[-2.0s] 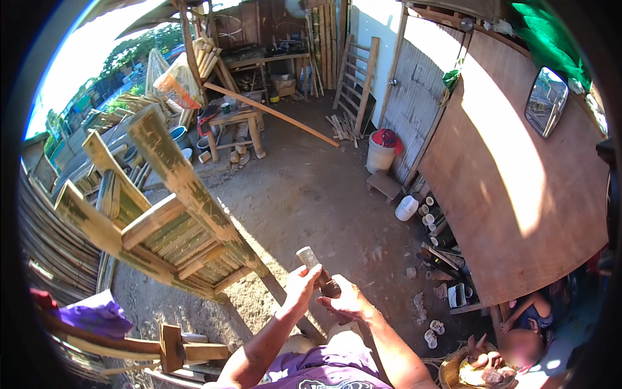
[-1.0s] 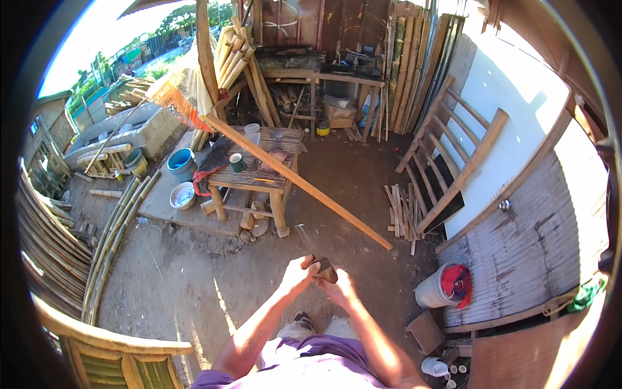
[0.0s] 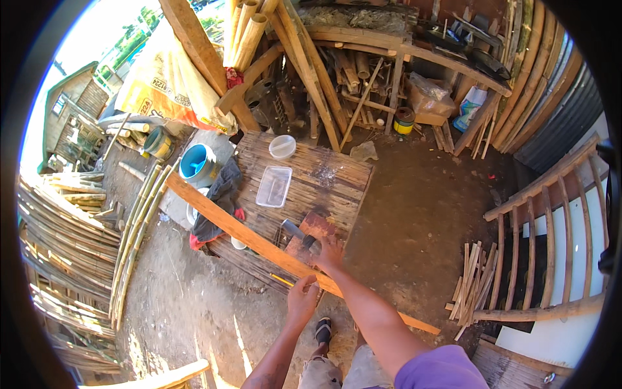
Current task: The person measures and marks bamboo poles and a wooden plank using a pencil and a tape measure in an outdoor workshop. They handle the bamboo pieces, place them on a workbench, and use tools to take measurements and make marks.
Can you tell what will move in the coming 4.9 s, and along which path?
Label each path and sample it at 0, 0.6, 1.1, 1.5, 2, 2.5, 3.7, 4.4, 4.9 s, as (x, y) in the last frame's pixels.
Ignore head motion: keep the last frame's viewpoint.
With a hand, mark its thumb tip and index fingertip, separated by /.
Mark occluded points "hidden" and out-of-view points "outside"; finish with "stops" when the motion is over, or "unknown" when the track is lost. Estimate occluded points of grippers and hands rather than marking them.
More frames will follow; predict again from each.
white bucket with red clothes: outside outside outside outside outside (475, 311) (476, 289) stops
left hand: (315, 285)/(314, 278) (417, 368)/(419, 360) outside outside/(468, 381) (463, 378)/(466, 370) (455, 301)/(454, 290) (521, 381)/(526, 378) (528, 378)/(536, 370) outside
right hand: (311, 254)/(322, 239) (425, 373)/(423, 367) outside outside outside (483, 321)/(489, 324) (542, 375)/(535, 386) outside/(524, 385) outside

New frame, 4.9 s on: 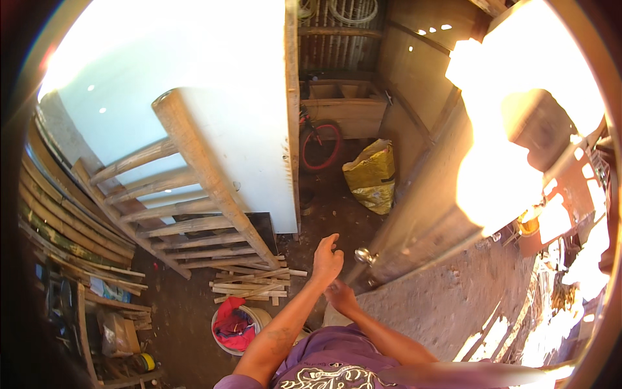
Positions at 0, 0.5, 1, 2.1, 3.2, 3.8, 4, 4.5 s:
yellow woven sack: (371, 176) (371, 176) (371, 176) (384, 172) (374, 176) stops
yellow and black claw hammer: hidden hidden hidden hidden (373, 200) (365, 194) (364, 187) (359, 180)
left hand: (336, 251)/(336, 233) (343, 223)/(343, 212) (351, 163)/(351, 161) (360, 159)/(358, 161) (377, 198)/(376, 201) (370, 195)/(369, 197) (369, 188)/(368, 191) (365, 182)/(363, 184)
right hand: (324, 288)/(327, 288) (352, 210)/(352, 210) (370, 170)/(369, 169) (358, 190)/(358, 188) (381, 192)/(381, 186) (376, 205)/(378, 203) (376, 207)/(379, 204) (381, 202)/(383, 203)

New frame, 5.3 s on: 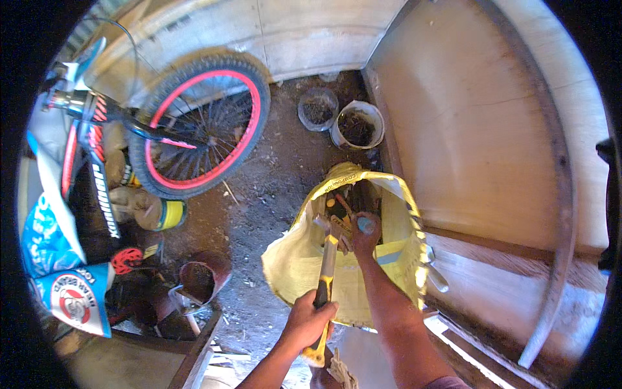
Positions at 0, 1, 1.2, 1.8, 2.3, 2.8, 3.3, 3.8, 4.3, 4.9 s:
yellow and black claw hammer: (326, 282) outside outside outside outside outside outside outside outside outside
blue-handled chisel: (365, 226) outside outside hidden outside outside outside hidden outside outside
right hand: (354, 218)/(362, 210) outside outside unknown

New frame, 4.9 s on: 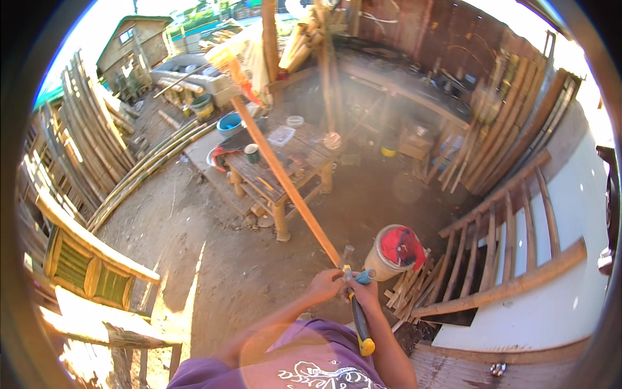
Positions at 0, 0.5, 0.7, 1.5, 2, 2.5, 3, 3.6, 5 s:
yellow and black claw hammer: (356, 306) (317, 228) (316, 191) (311, 170) (311, 161) (311, 161) hidden hidden hidden
blue-handled chisel: (363, 277) (305, 197) (306, 167) (298, 162) (294, 144) (294, 144) hidden hidden hidden
bamboo corner frame with green panels: (92, 297) (92, 297) (92, 297) (92, 297) (92, 297) (92, 297) (92, 297) (79, 294) (76, 291)
left hand: (344, 282)/(344, 276) (280, 216)/(281, 213) (279, 192)/(280, 192) (288, 164)/(290, 166) (261, 155)/(263, 156) (198, 203)/(202, 206) (113, 275)/(115, 275) (59, 320)/(55, 327) (56, 278)/(52, 292)
right hand: (347, 278)/(347, 275) (298, 197)/(301, 190) (304, 167)/(306, 162) (306, 163)/(305, 155) (296, 154)/(295, 151) (206, 202)/(205, 204) (130, 252)/(133, 255) (58, 223)/(59, 207) (45, 230)/(42, 213)

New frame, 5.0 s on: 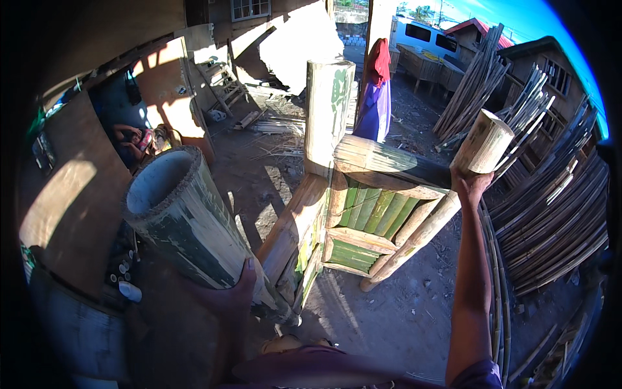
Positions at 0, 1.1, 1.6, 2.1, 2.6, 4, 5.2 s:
bamboo corner frame with green panels: (326, 224) (328, 232) (374, 260) (376, 256) (366, 254) (345, 271) (347, 288)
left hand: (244, 264)/(178, 261) (197, 168)/(176, 184) (206, 163)/(189, 158) (288, 198)/(252, 196) (375, 234)/(311, 266) (198, 300)/(198, 313) (241, 329)/(242, 334)
right hand: (456, 167)/(489, 164) (484, 121)/(491, 126) (562, 220)/(559, 236) (552, 201)/(553, 214) (528, 151)/(530, 162) (389, 110)/(406, 115) (235, 228)/(236, 227)

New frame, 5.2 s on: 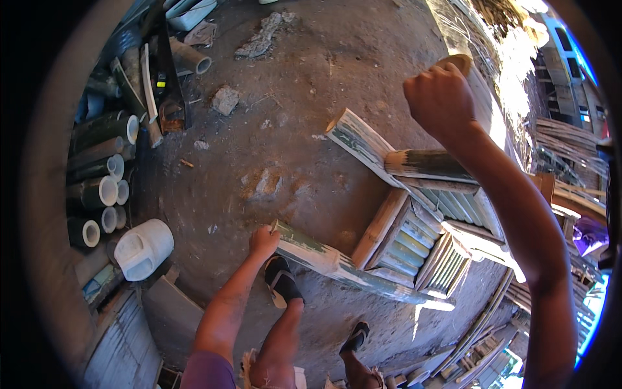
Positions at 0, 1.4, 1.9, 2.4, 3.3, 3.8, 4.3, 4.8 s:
bamboo corner frame with green panels: (428, 229) (432, 215) stops
hand saw: (170, 83) (170, 83) (173, 82) (208, 125) (266, 176) (258, 203) hidden hidden
black and yellow tape measure: (160, 85) (160, 85) (160, 85) (194, 117) (256, 167) (263, 257) outside outside
left hand: (276, 230)/(272, 233) (299, 268)/(288, 272) (188, 114)/(175, 110) (237, 162)/(226, 167) (258, 167)/(258, 146) (274, 225)/(283, 225) outside (360, 374)/(357, 367)
right hand: (416, 96)/(414, 93) (312, 309)/(309, 303) (228, 213)/(227, 209) (265, 186)/(262, 180) (243, 220)/(245, 210) (263, 257)/(290, 244) outside (357, 380)/(351, 374)

